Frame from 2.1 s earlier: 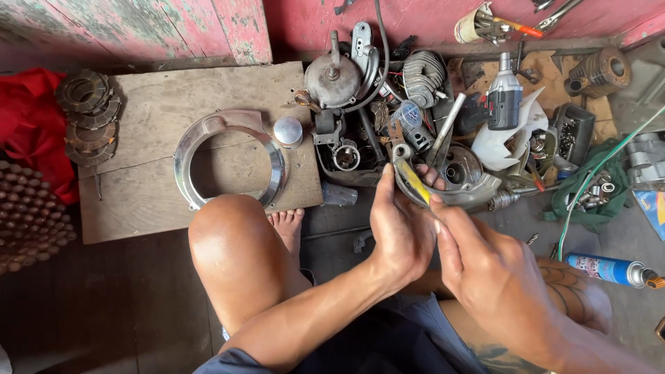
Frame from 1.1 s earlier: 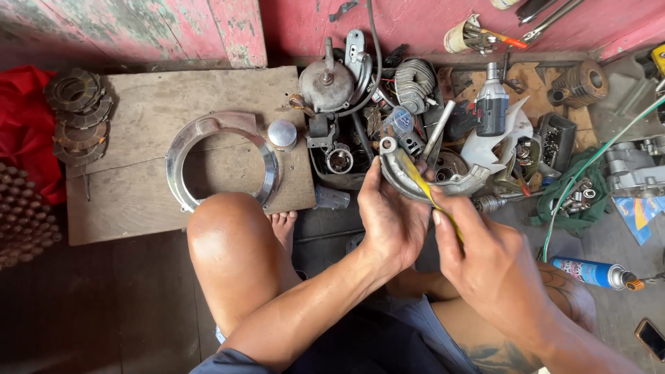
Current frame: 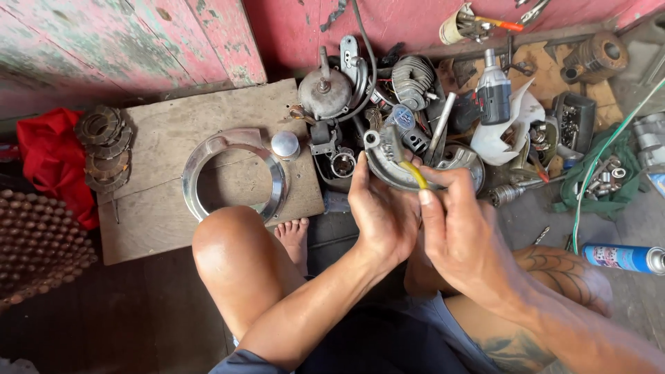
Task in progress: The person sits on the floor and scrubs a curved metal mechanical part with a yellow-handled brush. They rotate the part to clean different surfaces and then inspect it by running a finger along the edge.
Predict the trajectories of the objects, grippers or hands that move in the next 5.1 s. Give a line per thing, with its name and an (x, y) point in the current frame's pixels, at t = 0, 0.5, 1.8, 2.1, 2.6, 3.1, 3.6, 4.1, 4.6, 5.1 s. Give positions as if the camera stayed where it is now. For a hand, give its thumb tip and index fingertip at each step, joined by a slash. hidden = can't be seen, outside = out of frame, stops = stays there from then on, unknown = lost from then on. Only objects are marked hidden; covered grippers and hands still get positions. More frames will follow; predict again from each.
curved metal brake shoe: (402, 178) (400, 180) (413, 189) (403, 176) (403, 177) (402, 182) (394, 176) (394, 175) (391, 180) (408, 204)
yellow-handled wire brush: (419, 178) (409, 181) (421, 189) (421, 182) (403, 172) (417, 192) (411, 189) (407, 182) (399, 173) (432, 165)
left hand: (363, 155)/(398, 151) (364, 153)/(397, 154) (381, 164)/(406, 166) (363, 149)/(390, 136) (370, 150)/(397, 153) (366, 152)/(385, 145) (347, 144)/(365, 141) (360, 150)/(389, 149) (363, 162)/(385, 161) (378, 173)/(393, 181)
right hand: (425, 198)/(427, 175) (415, 200)/(419, 182) (432, 213)/(428, 200) (428, 201)/(425, 185) (415, 204)/(410, 189) (431, 218)/(420, 202) (446, 223)/(430, 204) (410, 198)/(415, 181) (417, 201)/(411, 188) (447, 192)/(445, 178)

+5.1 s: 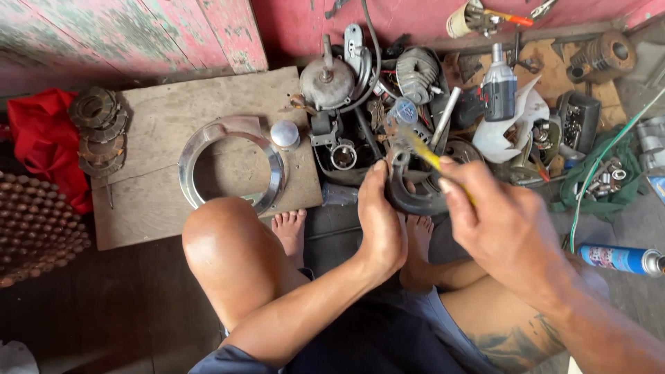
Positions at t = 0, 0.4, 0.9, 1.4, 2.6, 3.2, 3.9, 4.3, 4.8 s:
curved metal brake shoe: (407, 201) (405, 199) (406, 203) (396, 198) (401, 194) (405, 200) (386, 203) (391, 195) (382, 192)
yellow-handled wire brush: (433, 161) (426, 167) (424, 167) (413, 182) (428, 171) (436, 169) (456, 155) (427, 170) (403, 160)
left hand: (378, 168)/(393, 176) (377, 162)/(397, 173) (382, 162)/(400, 177) (378, 163)/(389, 175) (371, 159)/(389, 176) (382, 155)/(396, 164) (390, 166)/(392, 181) (379, 177)/(391, 157) (370, 179)/(381, 153)
right hand: (448, 189)/(447, 175) (440, 196)/(442, 184) (448, 197)/(439, 181) (426, 213)/(430, 203) (437, 197)/(443, 177) (445, 189)/(450, 148) (466, 160)/(461, 157) (436, 186)/(415, 139) (433, 190)/(408, 154)

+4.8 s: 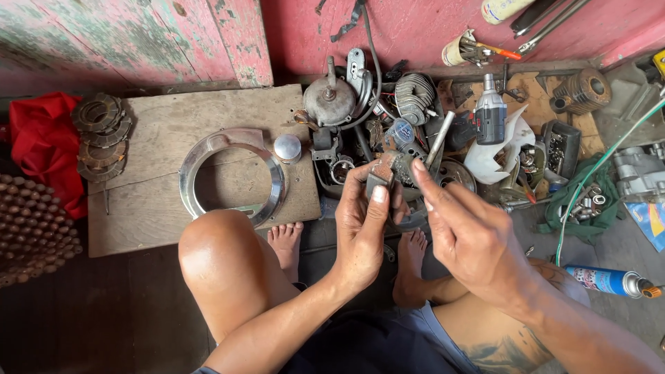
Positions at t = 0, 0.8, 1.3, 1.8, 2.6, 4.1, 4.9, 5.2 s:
curved metal brake shoe: (393, 204) (399, 205) (397, 207) (403, 208) (400, 218) stops
yellow-handled wire brush: (412, 175) (416, 167) (416, 165) (428, 169) (429, 190) (431, 180) (426, 182) (438, 178)
left hand: (383, 190)/(392, 167) (390, 189)/(401, 173) (386, 186)/(397, 178) (393, 189)/(407, 176) (399, 188)/(415, 185) (400, 190)/(423, 180) stops
right hand: (438, 204)/(417, 169) (441, 203)/(434, 162) (439, 207)/(430, 166) (456, 213)/(433, 170) (454, 213)/(434, 183) (451, 217)/(448, 182) (454, 218)/(441, 189) (455, 213)/(454, 181)

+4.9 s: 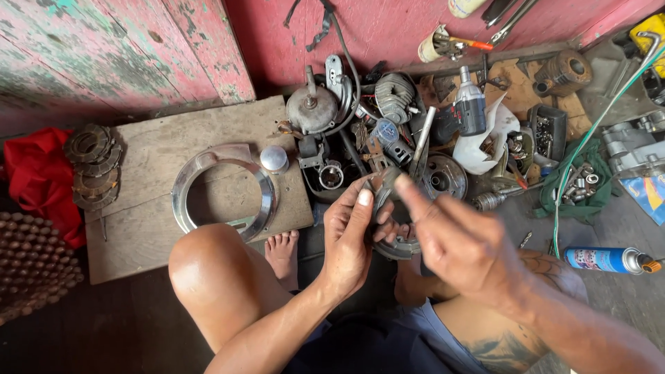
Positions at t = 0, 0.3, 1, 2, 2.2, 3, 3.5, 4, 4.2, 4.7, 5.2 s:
yellow-handled wire brush: (395, 182) (406, 177) (397, 182) (423, 212) (393, 194) (392, 204) (402, 203) (395, 200) (408, 195) (424, 179) (416, 206)
left hand: (368, 193)/(389, 178) (369, 196)/(390, 176) (366, 196)/(389, 177) (362, 191)/(387, 175) (353, 189)/(378, 176) (376, 193)/(398, 182) (362, 185)/(389, 175) (374, 191)/(397, 182) (369, 189)/(393, 178) (363, 185)/(389, 190) (342, 182)/(381, 169)
right hand: (427, 214)/(408, 187) (428, 209)/(418, 179) (427, 215)/(410, 188) (432, 223)/(393, 204) (429, 216)/(395, 200) (428, 224)/(397, 204) (438, 218)/(409, 202) (429, 218)/(403, 200) (444, 213)/(414, 193) (455, 200)/(430, 174) (421, 231)/(408, 191)

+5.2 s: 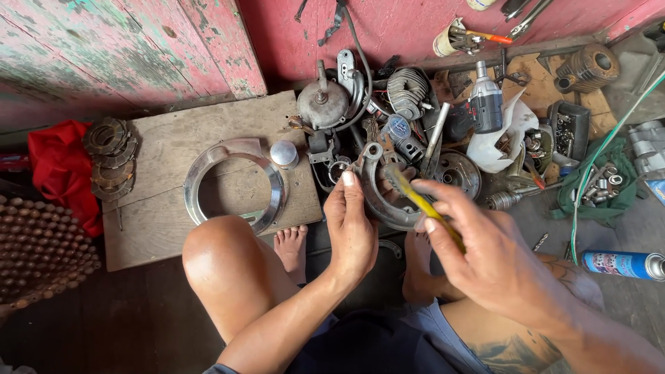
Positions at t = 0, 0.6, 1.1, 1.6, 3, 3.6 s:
curved metal brake shoe: (378, 204) (365, 200) (361, 193) (371, 184) (370, 193) (347, 182)
yellow-handled wire brush: (423, 203) (384, 213) (382, 203) (376, 179) (383, 196) (378, 196)
left hand: (348, 176)/(388, 164) (337, 177)/(368, 167) (335, 170)/(354, 149) (355, 177)/(354, 145) (348, 167)/(373, 171) (322, 158)/(331, 127)
right hand: (428, 228)/(416, 187) (410, 244)/(389, 217) (410, 233)/(389, 213) (384, 202)/(374, 180) (409, 217)/(387, 201) (386, 216)/(376, 201)

